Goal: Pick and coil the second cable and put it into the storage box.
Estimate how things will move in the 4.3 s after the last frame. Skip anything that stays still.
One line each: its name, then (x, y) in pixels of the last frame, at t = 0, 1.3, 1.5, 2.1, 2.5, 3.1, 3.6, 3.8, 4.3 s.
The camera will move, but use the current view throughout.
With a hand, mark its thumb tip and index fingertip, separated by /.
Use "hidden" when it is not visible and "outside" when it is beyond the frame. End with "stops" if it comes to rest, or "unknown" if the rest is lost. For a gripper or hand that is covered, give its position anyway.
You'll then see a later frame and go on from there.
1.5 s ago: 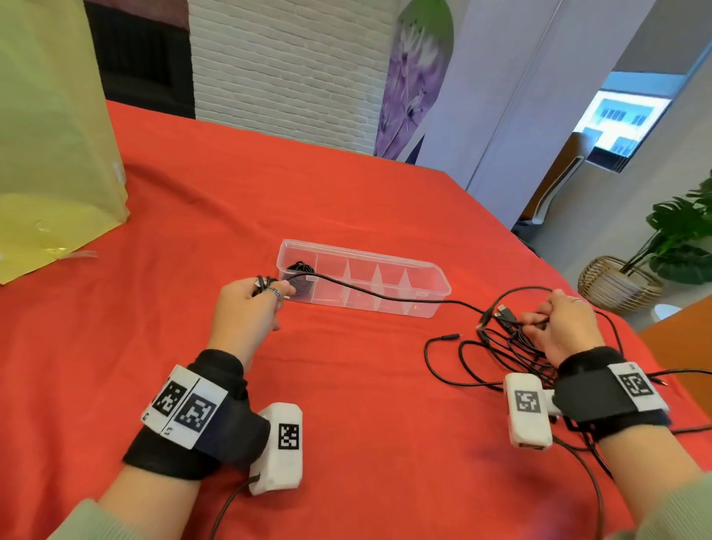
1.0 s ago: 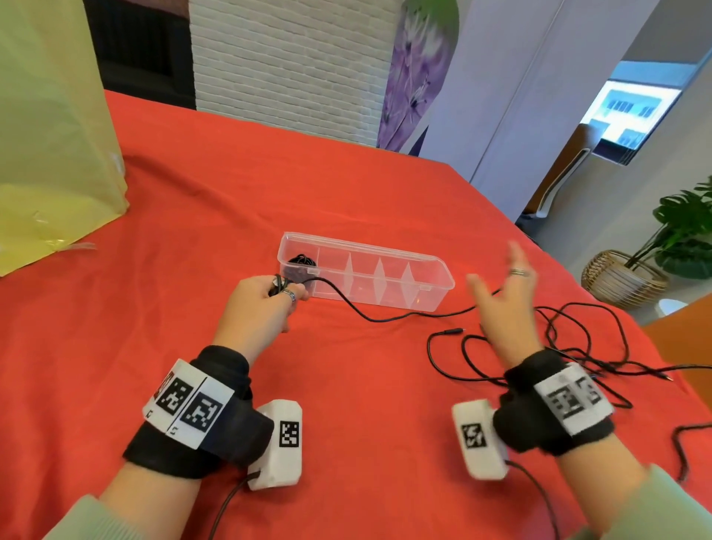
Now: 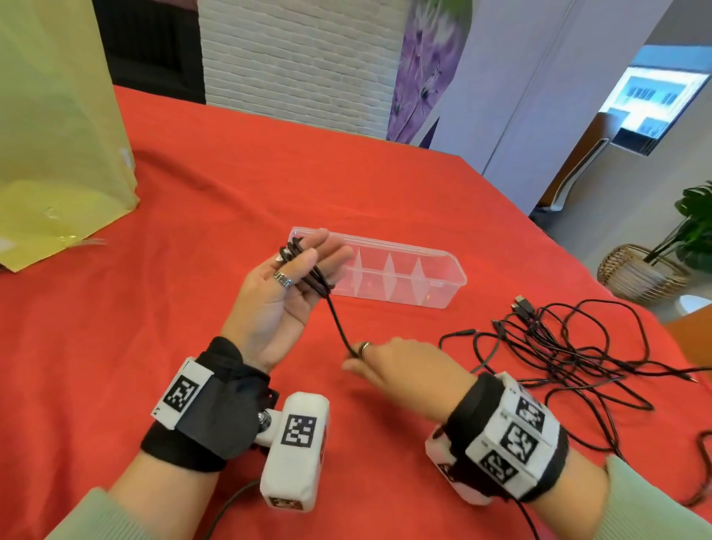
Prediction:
black cable: (318, 283) (356, 327) (368, 343) (345, 302) (369, 349) (360, 347) (373, 352) (377, 342) (382, 336)
left hand: (319, 254)/(334, 238) (373, 286)/(388, 320) (388, 307)/(409, 350) (369, 297)/(366, 327) (392, 336)/(392, 358) (398, 346)/(393, 358) (386, 339)/(390, 346) (389, 328)/(388, 335) (390, 325)/(383, 313)
right hand: (337, 362)/(348, 357) (398, 289)/(395, 292) (392, 254)/(391, 260) (375, 320)/(386, 328) (375, 293)/(348, 331) (366, 320)/(353, 322) (370, 317)/(369, 335) (368, 305)/(371, 329) (378, 296)/(391, 328)

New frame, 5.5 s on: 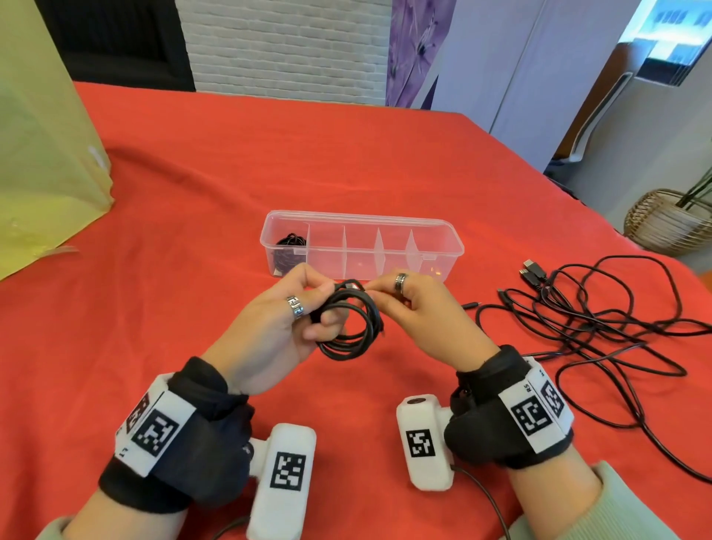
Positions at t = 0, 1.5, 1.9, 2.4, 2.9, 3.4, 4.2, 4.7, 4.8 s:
black cable: (349, 321) (343, 320) (337, 313) (325, 313) (314, 292) (316, 308) (326, 316) (357, 304) (364, 309)
left hand: (336, 285)/(319, 299) (335, 295)/(343, 273) (335, 282)/(353, 285) (361, 322)/(357, 300) (356, 313)/(350, 288) (348, 296)/(329, 297) (314, 256)/(342, 307) (342, 302)/(358, 302) (366, 334)/(355, 325)
right hand: (364, 293)/(351, 298) (351, 282)/(358, 291) (358, 278)/(361, 288) (355, 283)/(358, 291) (364, 285)/(362, 287) (360, 308)/(347, 310) (346, 299)/(337, 319) (369, 286)/(349, 283) (368, 286)/(348, 284)

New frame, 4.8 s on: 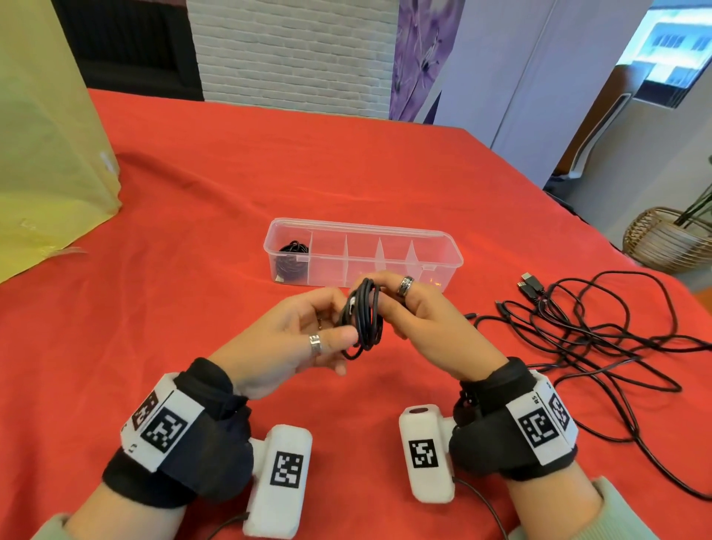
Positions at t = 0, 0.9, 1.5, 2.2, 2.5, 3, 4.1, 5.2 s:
black cable: (364, 315) (332, 311) (329, 313) (336, 315) (331, 308) (330, 308) (336, 312) (331, 301)
left hand: (365, 340)/(354, 331) (340, 326)/(352, 303) (355, 309)/(348, 314) (330, 264)/(364, 291) (327, 267)/(344, 289) (329, 272)/(323, 299) (349, 331)/(350, 324) (327, 272)/(338, 288)
right hand: (368, 293)/(348, 291) (346, 307)/(366, 320) (375, 290)/(388, 301) (350, 271)/(338, 274) (347, 275)/(332, 292) (348, 301)/(318, 295) (394, 295)/(358, 295) (367, 279)/(343, 279)

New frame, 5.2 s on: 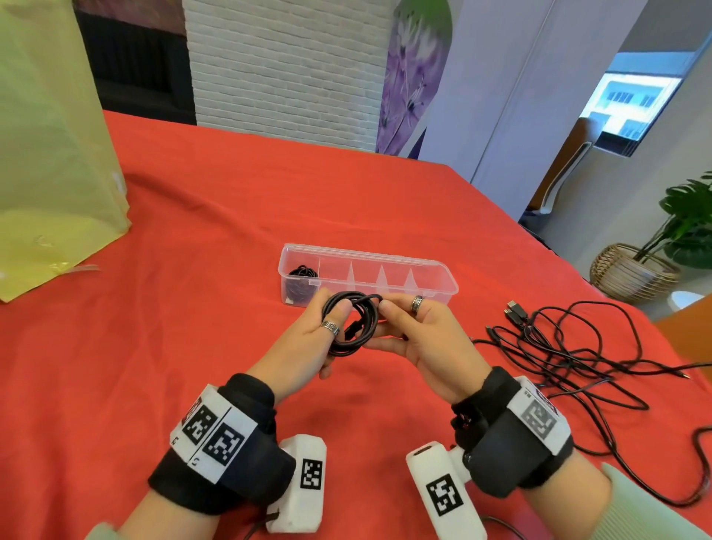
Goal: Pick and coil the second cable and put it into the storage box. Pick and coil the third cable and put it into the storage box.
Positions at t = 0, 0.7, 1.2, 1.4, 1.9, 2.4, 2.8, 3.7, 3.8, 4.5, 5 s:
black cable: (352, 323) (343, 321) (342, 315) (344, 318) (345, 327) (331, 327) (336, 329) (329, 304) (352, 256) (335, 293) (335, 296)
left hand: (350, 297)/(361, 312) (346, 303)/(363, 295) (343, 293)/(357, 312) (348, 292)/(364, 309) (345, 292)/(370, 306) (367, 361)/(370, 328) (359, 354)/(356, 357) (363, 320)/(351, 306) (347, 283)/(336, 275) (285, 275)/(312, 279) (282, 274)/(311, 278)
right hand: (382, 303)/(360, 303) (358, 313)/(348, 302) (357, 305)/(348, 293) (360, 307)/(349, 299) (353, 305)/(351, 299) (348, 324)/(351, 321) (330, 339)/(343, 329) (332, 278)/(330, 294) (351, 230)/(351, 243) (330, 267)/(331, 270) (330, 269)/(337, 266)

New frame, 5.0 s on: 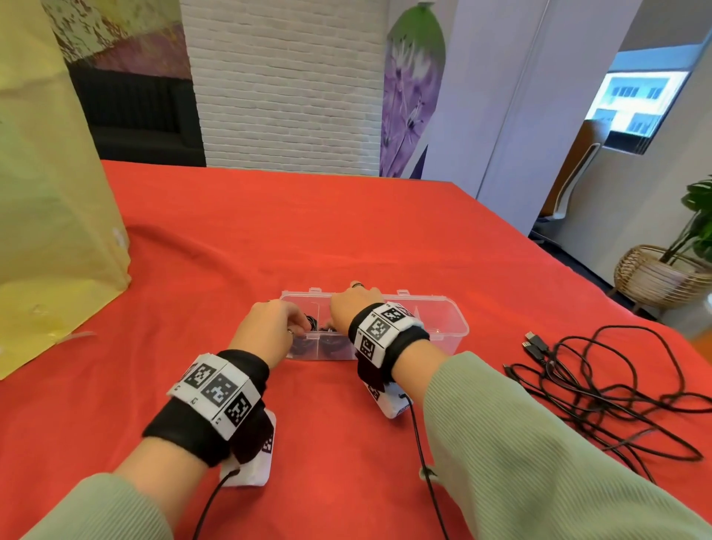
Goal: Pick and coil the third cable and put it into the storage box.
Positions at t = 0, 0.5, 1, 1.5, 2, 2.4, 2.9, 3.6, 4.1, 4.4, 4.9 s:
black cable: (540, 384) (540, 384) (499, 425) (529, 425) (419, 422) (361, 419) (311, 419) (326, 391) (300, 410) (296, 413) (357, 452)
left hand: (278, 328)/(309, 330) (286, 326)/(309, 329) (292, 326)/(310, 330) (466, 399)/(469, 424) (324, 330)/(360, 311) (365, 388)/(390, 387) (298, 343)/(318, 325) (318, 361)/(348, 363) (293, 349)/(312, 337) (302, 348)/(317, 325) (334, 380)/(345, 416)
right hand: (331, 314)/(339, 309) (324, 319)/(333, 317) (499, 448)/(500, 415) (485, 392)/(480, 400) (429, 427)/(421, 406) (358, 472)/(369, 464) (334, 463)/(338, 448) (326, 373)/(327, 369) (324, 421)/(338, 411) (319, 462)/(324, 452) (343, 364)/(353, 377)

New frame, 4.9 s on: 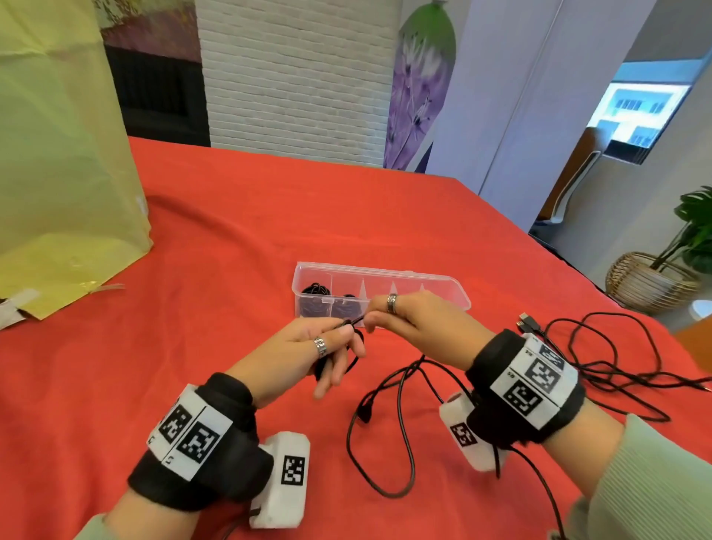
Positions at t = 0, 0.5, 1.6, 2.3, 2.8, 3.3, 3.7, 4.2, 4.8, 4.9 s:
black cable: (373, 384) (377, 297) (327, 292) (337, 339) (303, 319) (334, 349) (319, 320) (339, 354) (320, 323) (321, 332)
left hand: (355, 323)/(363, 355) (344, 335)/(352, 355) (219, 279)/(234, 292) (355, 341)/(381, 328) (317, 316)/(330, 296) (357, 324)/(383, 340) (324, 300)/(344, 292) (358, 326)/(385, 347) (332, 314)/(351, 307) (349, 345)/(358, 329)
right hand: (362, 313)/(368, 328) (392, 284)/(387, 299) (524, 312)/(516, 310) (337, 332)/(321, 334) (333, 366)/(336, 373) (353, 321)/(351, 330) (332, 394)/(346, 397) (361, 311)/(364, 311) (359, 363)/(363, 362) (379, 332)/(384, 340)

